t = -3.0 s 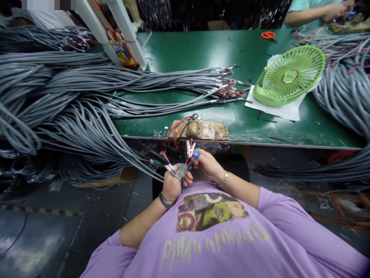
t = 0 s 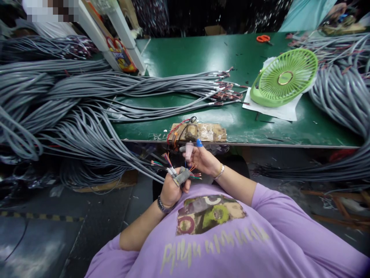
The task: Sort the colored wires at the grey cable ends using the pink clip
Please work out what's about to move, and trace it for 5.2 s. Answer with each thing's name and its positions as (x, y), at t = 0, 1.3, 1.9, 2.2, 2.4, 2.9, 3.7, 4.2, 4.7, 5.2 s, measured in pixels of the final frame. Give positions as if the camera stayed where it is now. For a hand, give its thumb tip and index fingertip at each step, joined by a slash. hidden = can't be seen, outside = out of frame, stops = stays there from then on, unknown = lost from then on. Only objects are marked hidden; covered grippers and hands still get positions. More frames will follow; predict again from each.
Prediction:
bunch of grey cables with colored wire ends: (171, 171) (169, 171) (172, 168) (170, 171) (169, 173) (174, 173) (184, 173) (177, 173) (175, 173) (173, 172)
left hand: (188, 171)/(190, 177) (186, 168)/(188, 174) (188, 165)/(189, 173) (186, 169)/(188, 175) (186, 169)/(187, 175) (190, 170)/(190, 179) (198, 175)/(196, 187) (193, 173)/(194, 180) unknown
right hand: (195, 139)/(184, 151) (190, 145)/(186, 152) (190, 141)/(184, 149) (195, 139)/(184, 153) (189, 143)/(185, 153) (188, 166)/(192, 165) (191, 177)/(194, 170) (196, 152)/(201, 156) (196, 140)/(193, 153) (192, 144)/(193, 152)

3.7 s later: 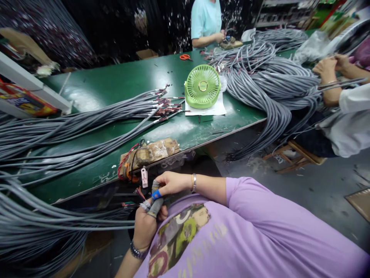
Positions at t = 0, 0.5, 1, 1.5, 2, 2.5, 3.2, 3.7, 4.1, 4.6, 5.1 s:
bunch of grey cables with colored wire ends: (145, 205) (137, 209) (134, 210) (132, 210) (131, 209) (133, 205) (127, 211) (126, 208) (129, 208) (127, 213) (124, 208)
left hand: (162, 198)/(165, 211) (155, 199)/(160, 205) unknown
right hand: (152, 205)/(157, 194) (152, 176)/(161, 177) (149, 164)/(152, 177) (143, 171)/(151, 176) (146, 167)/(152, 175) (141, 164)/(139, 180) (142, 169)/(140, 180) (143, 164)/(141, 180) (145, 164)/(142, 179) (149, 166)/(146, 181) (139, 171)/(143, 179)

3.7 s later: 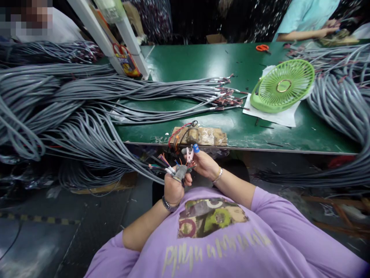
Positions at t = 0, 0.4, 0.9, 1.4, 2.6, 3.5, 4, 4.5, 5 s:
bunch of grey cables with colored wire ends: (171, 171) (172, 172) (171, 175) (170, 170) (172, 178) (181, 175) (184, 190) (169, 186) (177, 182)
left hand: (184, 166)/(188, 174) (187, 168)/(189, 177) (185, 171)/(188, 177) (185, 165)/(187, 173) (186, 173)/(189, 184) unknown
right hand: (193, 141)/(185, 154) (195, 142)/(186, 153) (196, 146)/(189, 157) (190, 146)/(188, 155) (197, 166)/(195, 170) (196, 173)/(196, 167) (192, 187)/(195, 185) (193, 173)/(192, 175) (186, 175)/(189, 173)

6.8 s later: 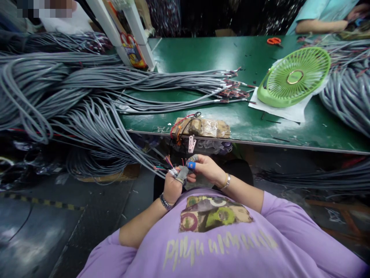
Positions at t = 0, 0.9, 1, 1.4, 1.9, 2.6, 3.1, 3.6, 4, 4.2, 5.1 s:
bunch of grey cables with colored wire ends: (173, 172) (168, 170) (168, 170) (167, 170) (170, 168) (175, 158) (174, 167) (173, 162) (175, 161) (173, 166) (174, 162)
left hand: (188, 168)/(192, 175) (182, 166)/(186, 170) (182, 165)/(186, 172) (180, 164)/(185, 176) (186, 165)/(189, 173) (191, 160)/(192, 168) (190, 164)/(192, 173) (188, 159)/(192, 168) (190, 158)/(193, 168) (189, 162)/(192, 170) (189, 158)/(191, 166)
right hand: (188, 165)/(191, 165) (186, 165)/(190, 165) (187, 165)/(191, 166) (186, 172)/(193, 173) (199, 144)/(194, 154) (195, 135)/(186, 144) (197, 135)/(186, 146) (196, 133)/(187, 144) (197, 132)/(186, 143) (199, 133)/(185, 144) (194, 135)/(187, 144)

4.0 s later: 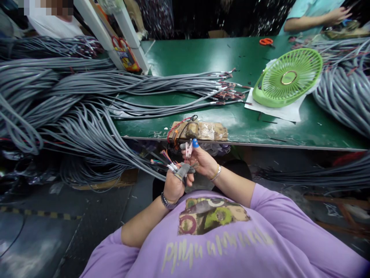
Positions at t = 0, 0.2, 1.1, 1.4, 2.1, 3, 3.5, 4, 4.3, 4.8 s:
bunch of grey cables with colored wire ends: (172, 168) (171, 172) (172, 168) (170, 173) (176, 174) (169, 175) (171, 175) (173, 179) (169, 177) (168, 170)
left hand: (188, 164)/(191, 174) (187, 168)/(190, 176) (187, 164)/(190, 171) (186, 168)/(189, 176) (191, 170)/(194, 180) (185, 170)/(190, 175) (185, 171)/(191, 176) (189, 172)/(192, 180) (184, 169)/(190, 179) (185, 166)/(189, 174)
right hand: (194, 137)/(183, 147) (196, 138)/(182, 149) (191, 139)/(184, 149) (193, 142)/(185, 155) (191, 169)/(192, 168) (192, 162)/(194, 165) (187, 165)/(191, 168) (185, 169)/(190, 170) (186, 169)/(190, 169) (194, 139)/(187, 152)

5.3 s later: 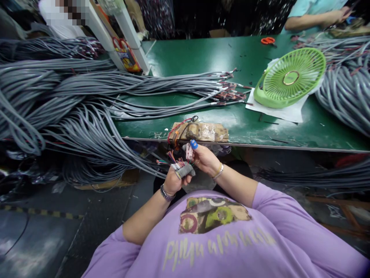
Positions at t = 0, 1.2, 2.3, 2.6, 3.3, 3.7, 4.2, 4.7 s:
bunch of grey cables with colored wire ends: (175, 167) (173, 172) (174, 168) (172, 173) (170, 169) (172, 169) (170, 174) (173, 177)
left hand: (191, 166)/(193, 174) (190, 170)/(192, 178) (189, 164)/(193, 172) (187, 168)/(192, 175) (184, 163)/(189, 171) (186, 164)/(190, 172) (184, 169)/(188, 178) (188, 172)/(193, 179)
right hand: (191, 140)/(188, 150) (195, 139)/(185, 151) (192, 144)/(187, 151) (194, 140)/(185, 151) (194, 143)/(194, 152) (193, 140)/(187, 149) (192, 150)/(186, 161) (189, 157)/(196, 160)

